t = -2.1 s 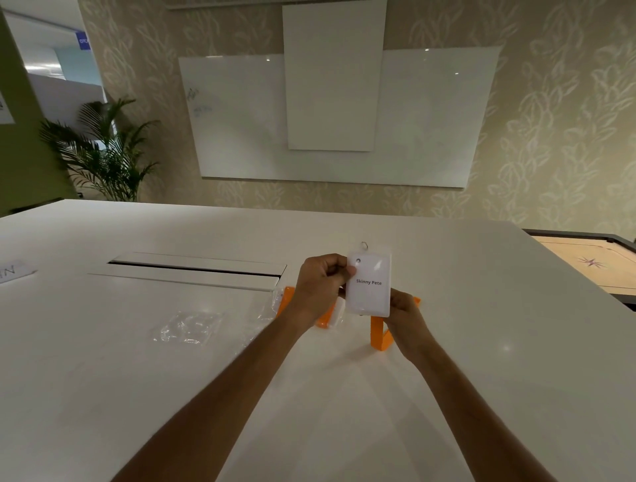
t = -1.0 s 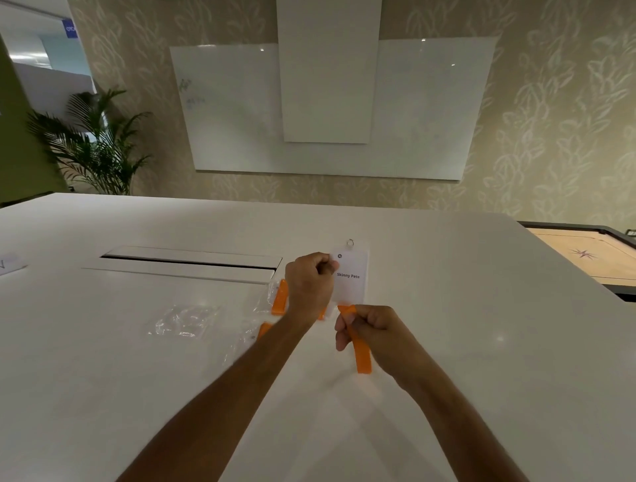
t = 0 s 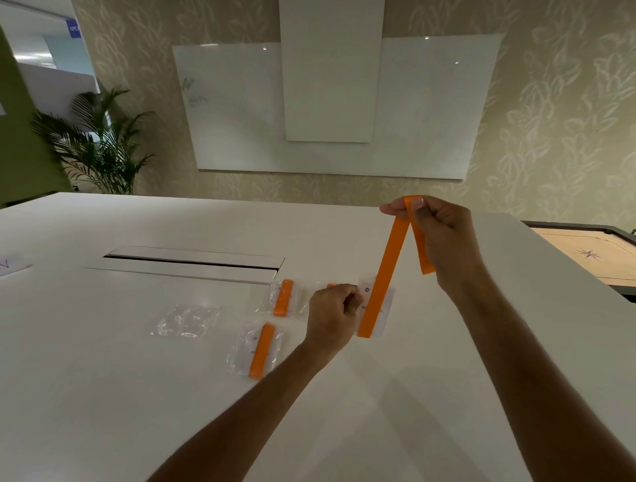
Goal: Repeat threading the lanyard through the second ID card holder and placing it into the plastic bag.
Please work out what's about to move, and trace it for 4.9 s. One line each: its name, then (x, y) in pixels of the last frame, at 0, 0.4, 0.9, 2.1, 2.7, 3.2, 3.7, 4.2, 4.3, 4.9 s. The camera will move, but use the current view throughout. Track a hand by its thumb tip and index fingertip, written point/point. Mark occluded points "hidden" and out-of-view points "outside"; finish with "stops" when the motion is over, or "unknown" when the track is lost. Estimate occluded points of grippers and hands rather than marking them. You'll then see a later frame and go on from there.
ID card holder with orange lanyard: (374, 309) (388, 320) (386, 294) (365, 282) (357, 278) (345, 281) (359, 299) (365, 323) (362, 323) (353, 319)
left hand: (364, 292)/(360, 297) (369, 301)/(372, 303) (364, 281)/(372, 279) (354, 280)/(352, 270) (345, 275)/(339, 276) (336, 276)/(329, 278) (348, 300)/(343, 302) (351, 320)/(347, 323) (349, 320)/(343, 322) (341, 315)/(335, 317)
right hand: (414, 200)/(394, 204) (420, 201)/(401, 203) (400, 267)/(393, 285) (369, 310)/(377, 336) (364, 313)/(365, 337) (361, 324)/(350, 339) (373, 292)/(363, 310) (375, 299)/(367, 306) (369, 306)/(366, 302) (362, 316)/(361, 292)

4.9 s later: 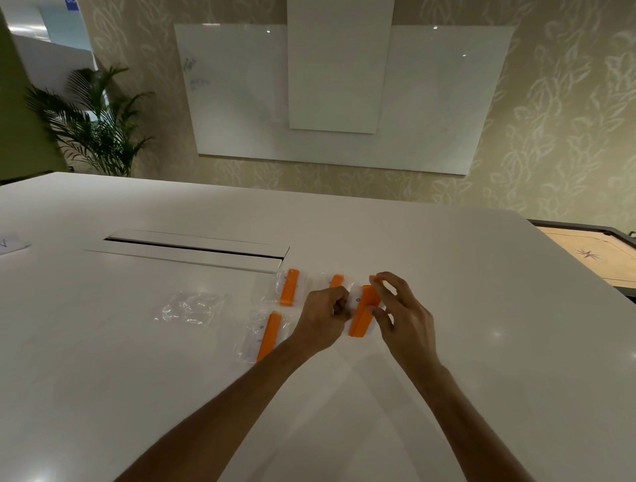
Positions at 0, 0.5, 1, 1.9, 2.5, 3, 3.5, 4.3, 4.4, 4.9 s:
ID card holder with orange lanyard: (364, 311) (359, 313) (354, 318) (343, 316) (345, 317) (346, 306) (345, 270) (341, 274) (336, 278) (335, 288)
clear plastic bag: (190, 308) (190, 308) (190, 308) (195, 308) (202, 312) (222, 291) (279, 287) (320, 277) (324, 281) (334, 286)
left hand: (351, 307)/(345, 308) (350, 312)/(347, 299) (221, 317)/(243, 279) (202, 332)/(218, 289) (212, 332)/(216, 293) (238, 307)/(228, 269) (292, 309)/(280, 261) (337, 301)/(313, 252) (342, 302)/(318, 253) (360, 296)/(333, 259)
right hand: (373, 308)/(373, 284) (373, 304)/(369, 294) (367, 311)/(363, 300) (354, 308)/(351, 297) (356, 310)/(354, 300) (359, 298)/(358, 289) (370, 262)/(368, 259) (366, 266)/(364, 261) (359, 266)/(362, 259) (346, 273)/(348, 278)

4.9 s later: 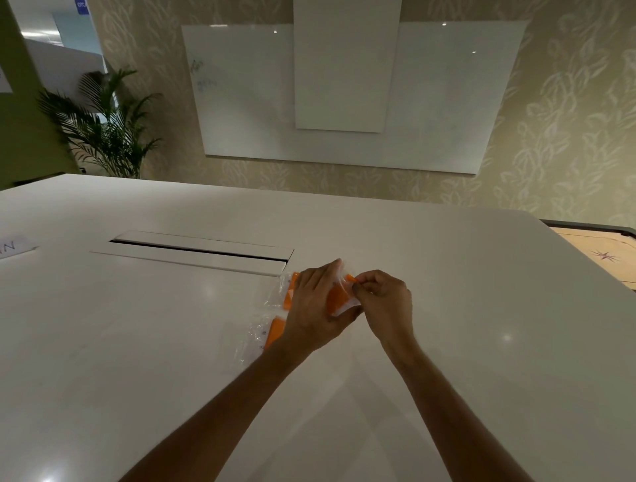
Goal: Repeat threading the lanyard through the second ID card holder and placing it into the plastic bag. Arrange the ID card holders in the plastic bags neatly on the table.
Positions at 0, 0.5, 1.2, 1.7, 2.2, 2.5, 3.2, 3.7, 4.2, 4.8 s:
ID card holder with orange lanyard: (339, 295) (339, 327) (339, 326) (340, 346) (339, 356) stops
clear plastic bag: (338, 294) (338, 325) (339, 323) (339, 344) (340, 355) stops
bagged ID holder with orange lanyard: (290, 290) (290, 290) (290, 290) (290, 290) (290, 290) (290, 290) (300, 288) (300, 283) (296, 308) (285, 334)
bagged ID holder with orange lanyard: (337, 293) (337, 293) (337, 293) (337, 293) (337, 293) (337, 293) (338, 282) (343, 282) (344, 284) (337, 336)
left hand: (365, 304)/(338, 264) (342, 291)/(344, 282) (323, 287)/(328, 286) (301, 314)/(299, 306) (292, 302)/(285, 285) (299, 307)/(296, 272) (295, 315)/(310, 277) (296, 308)/(312, 267) (295, 333)/(314, 282) (286, 363)/(306, 304)
right hand: (351, 279)/(353, 284) (354, 300)/(352, 301) (349, 326)/(349, 307) (353, 338)/(356, 323) (364, 312)/(374, 311) (340, 309)/(363, 288) (333, 319)/(337, 277) (336, 311)/(343, 267) (340, 303)/(346, 260) (342, 351)/(336, 302)

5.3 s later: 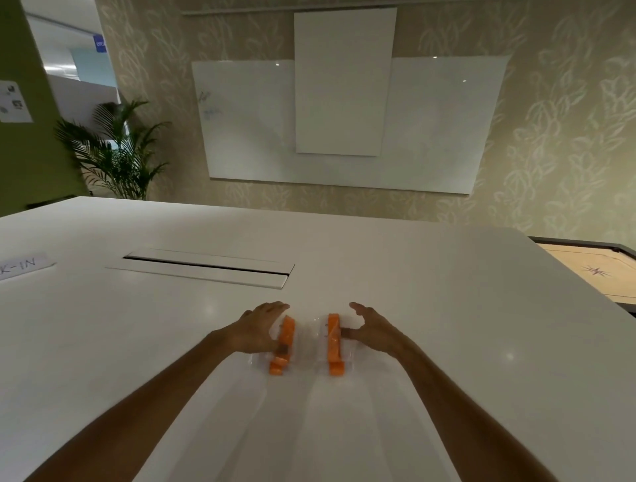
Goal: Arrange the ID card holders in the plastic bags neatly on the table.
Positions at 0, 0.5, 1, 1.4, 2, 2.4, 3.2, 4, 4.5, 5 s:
ID card holder with orange lanyard: (336, 365) (338, 365) (329, 369) (314, 375) (252, 394) (174, 400) (34, 370) (9, 333) (16, 313) (31, 308)
clear plastic bag: (339, 365) (340, 365) (331, 369) (316, 375) (253, 393) (176, 399) (36, 369) (12, 332) (19, 313) (31, 309)
bagged ID holder with orange lanyard: (286, 336) (292, 341) (292, 342) (285, 350) (212, 383) (122, 393) outside outside outside outside
bagged ID holder with orange lanyard: (334, 338) (334, 339) (325, 341) (310, 345) (240, 366) (154, 373) (8, 347) outside (2, 294) (18, 292)
bagged ID holder with orange lanyard: (277, 361) (279, 357) (279, 357) (273, 366) (202, 400) (121, 413) outside outside outside outside
left hand: (292, 348)/(286, 303) (278, 326)/(250, 328) (280, 348)/(262, 343) (275, 360)/(257, 345) (194, 396)/(171, 381) (97, 406)/(68, 395) outside outside outside outside
right hand: (338, 332)/(353, 305) (338, 336)/(353, 346) (327, 340)/(339, 343) (316, 349)/(318, 346) (244, 366)/(245, 365) (155, 369)/(158, 367) (3, 340)/(8, 335) outside outside/(1, 289) (20, 287)/(21, 286)

